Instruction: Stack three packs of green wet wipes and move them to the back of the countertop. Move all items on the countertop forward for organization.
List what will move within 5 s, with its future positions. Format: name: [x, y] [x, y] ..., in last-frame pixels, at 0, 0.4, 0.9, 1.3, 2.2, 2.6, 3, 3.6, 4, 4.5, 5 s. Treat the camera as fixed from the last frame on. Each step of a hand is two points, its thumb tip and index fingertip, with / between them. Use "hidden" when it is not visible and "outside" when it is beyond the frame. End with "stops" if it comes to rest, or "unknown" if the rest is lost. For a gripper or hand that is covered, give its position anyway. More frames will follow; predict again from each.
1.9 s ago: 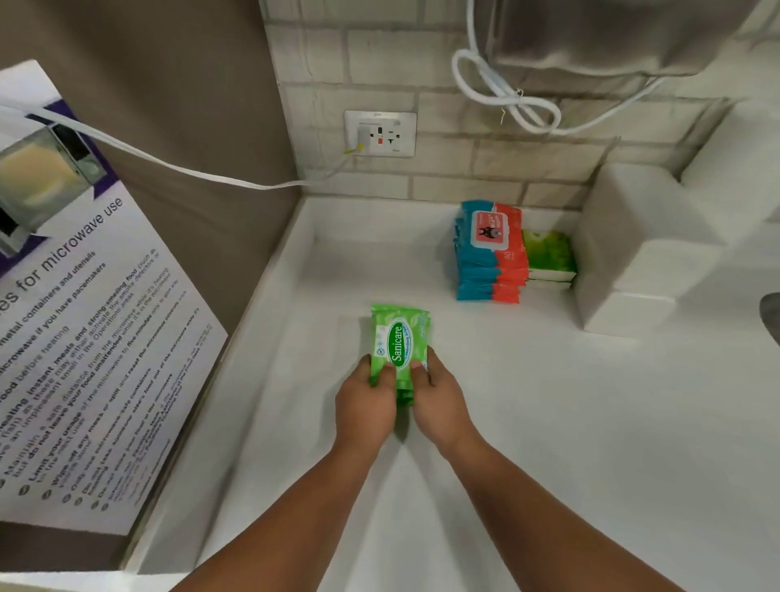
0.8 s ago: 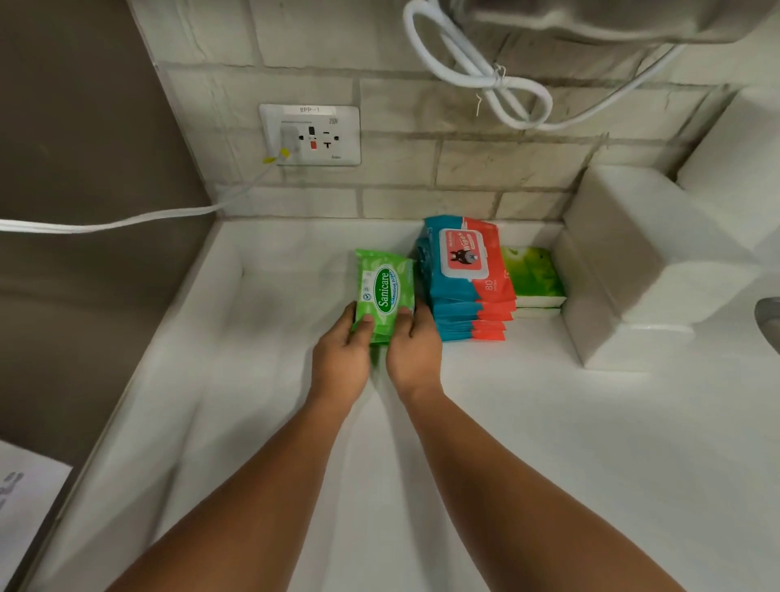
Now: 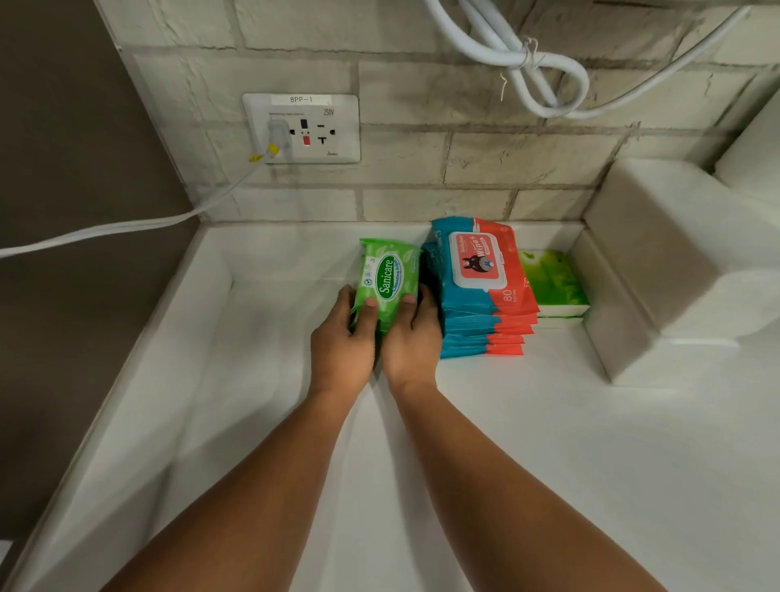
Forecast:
stack of green wet wipe packs: [389, 281] [387, 286] [379, 312] [362, 378] [307, 423] [278, 338] [281, 296] [282, 290] [280, 285] [277, 292] [277, 292]
left hand: [366, 300]/[368, 289] [369, 289]/[371, 280] [365, 329]/[367, 304] [346, 430]/[342, 392] [261, 495]/[281, 470] [237, 375]/[247, 359] [248, 319]/[255, 312] [247, 303]/[261, 304] [298, 310]/[258, 283] [475, 259]/[458, 285] [473, 290]/[478, 300]
right hand: [410, 291]/[412, 276] [402, 301]/[420, 279] [397, 336]/[400, 313] [393, 435]/[391, 395] [324, 478]/[313, 465] [291, 372]/[277, 366] [297, 321]/[280, 317] [295, 310]/[285, 312] [337, 315]/[329, 293] [519, 284]/[503, 296] [515, 310]/[505, 319]

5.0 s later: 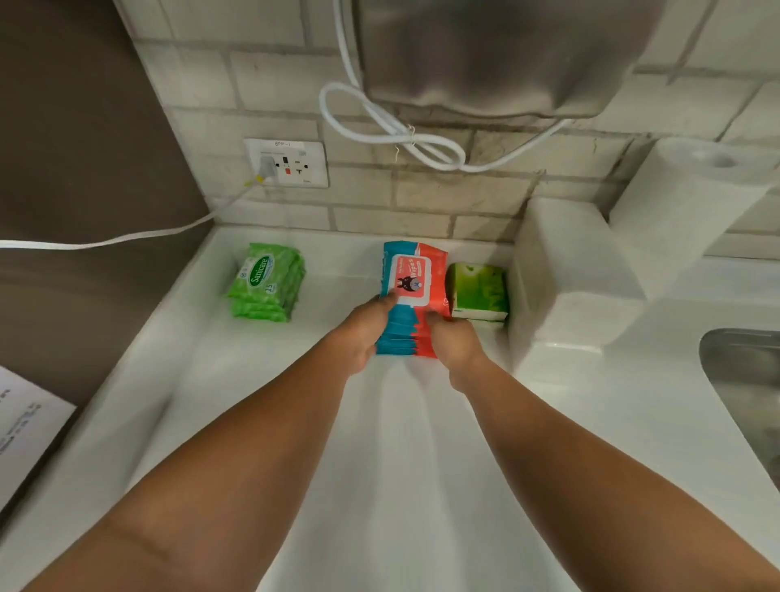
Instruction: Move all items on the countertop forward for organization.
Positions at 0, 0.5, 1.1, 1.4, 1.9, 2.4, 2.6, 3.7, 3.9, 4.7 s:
stack of teal and red wipe packs: [412, 294] [379, 347] [316, 397] [307, 397] [320, 341] [338, 292] [337, 285] [335, 281] stops
left hand: [399, 290]/[409, 299] [360, 355]/[372, 354] [286, 415]/[305, 403] [309, 483]/[295, 418] [295, 366]/[301, 347] [293, 289]/[321, 291] [305, 282]/[316, 277] [297, 314]/[282, 289] [306, 304]/[302, 278] [453, 306]/[459, 297]
right hand: [428, 308]/[419, 315] [402, 374]/[388, 386] [327, 429]/[311, 431] [315, 426]/[311, 410] [333, 357]/[315, 361] [348, 299]/[328, 303] [348, 293]/[327, 296] [368, 304]/[375, 297] [375, 297]/[380, 289] [485, 303]/[496, 300]

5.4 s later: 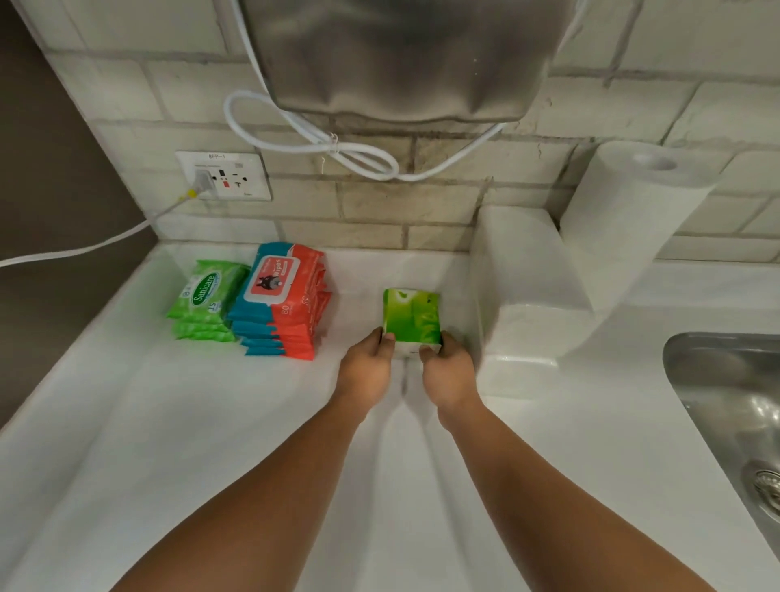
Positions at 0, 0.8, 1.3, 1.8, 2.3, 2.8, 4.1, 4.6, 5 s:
small green tissue pack: [412, 320] [357, 407] [354, 401] [358, 328] [366, 301] stops
stack of white wrapped napkin packs: [525, 297] [525, 297] [525, 297] [525, 297] [525, 297] [525, 297] [525, 297] [521, 301] [535, 334]
left hand: [388, 334]/[399, 338] [342, 442]/[340, 419] [332, 447]/[324, 428] [350, 369]/[324, 327] [365, 343]/[335, 298] [366, 334]/[339, 293] [472, 345]/[465, 346] [512, 274]/[524, 289] [530, 315]/[544, 330]
right hand: [429, 351]/[422, 340] [383, 458]/[384, 421] [365, 440]/[387, 396] [374, 355]/[388, 331] [381, 335]/[395, 302] [385, 332]/[402, 305] [535, 424]/[515, 417] [585, 276]/[537, 288] [588, 326]/[542, 334]

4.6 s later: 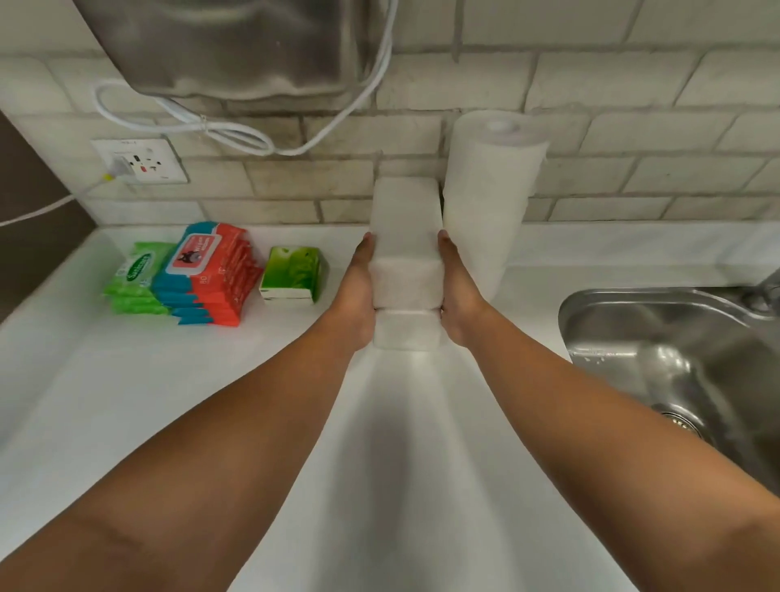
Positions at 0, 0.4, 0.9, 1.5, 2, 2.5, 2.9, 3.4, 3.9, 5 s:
stack of white wrapped napkin packs: [406, 260] [407, 286] [379, 342] [331, 332] [351, 293] [350, 265] [352, 257] stops
stack of white toilet paper rolls: [487, 204] [487, 204] [487, 204] [487, 204] [487, 204] [487, 204] [487, 204] [487, 204] [487, 204] [492, 227]
left hand: [376, 232]/[400, 248] [379, 264]/[404, 280] [337, 333]/[369, 335] [286, 323]/[319, 327] [311, 280]/[338, 291] [313, 249]/[330, 259] [317, 236]/[338, 251] [298, 247]/[308, 253] [452, 261]/[452, 266] [454, 210]/[477, 219]
right hand: [436, 231]/[417, 247] [434, 272]/[409, 284] [404, 340]/[382, 350] [351, 332]/[329, 344] [367, 293]/[342, 303] [361, 261]/[342, 265] [365, 250]/[348, 260] [388, 245]/[373, 263] [488, 280]/[480, 291] [543, 217]/[496, 220]

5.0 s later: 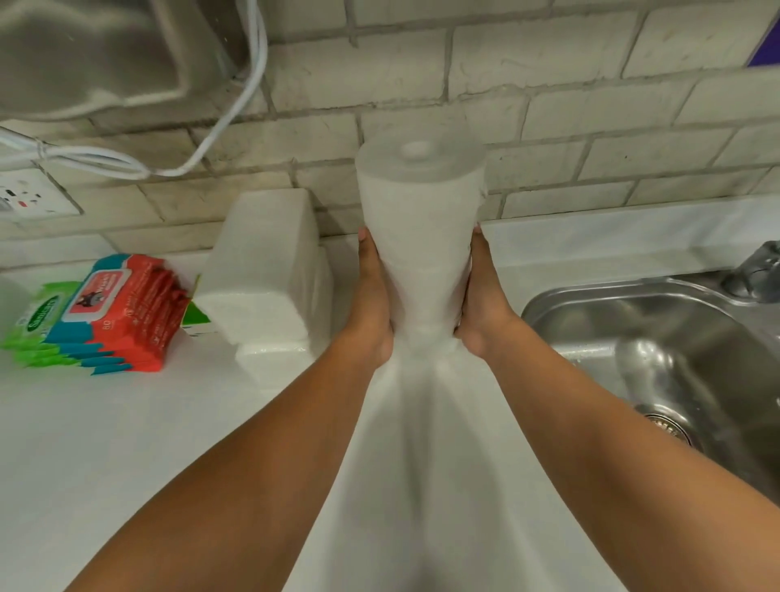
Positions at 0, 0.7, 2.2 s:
stack of white toilet paper rolls: [422, 238] [393, 278] [386, 208]
left hand: [368, 225]/[407, 230] [339, 288]/[384, 297] [372, 302]/[363, 279]
right hand: [476, 223]/[428, 229] [447, 271]/[393, 284] [418, 229]/[384, 256]

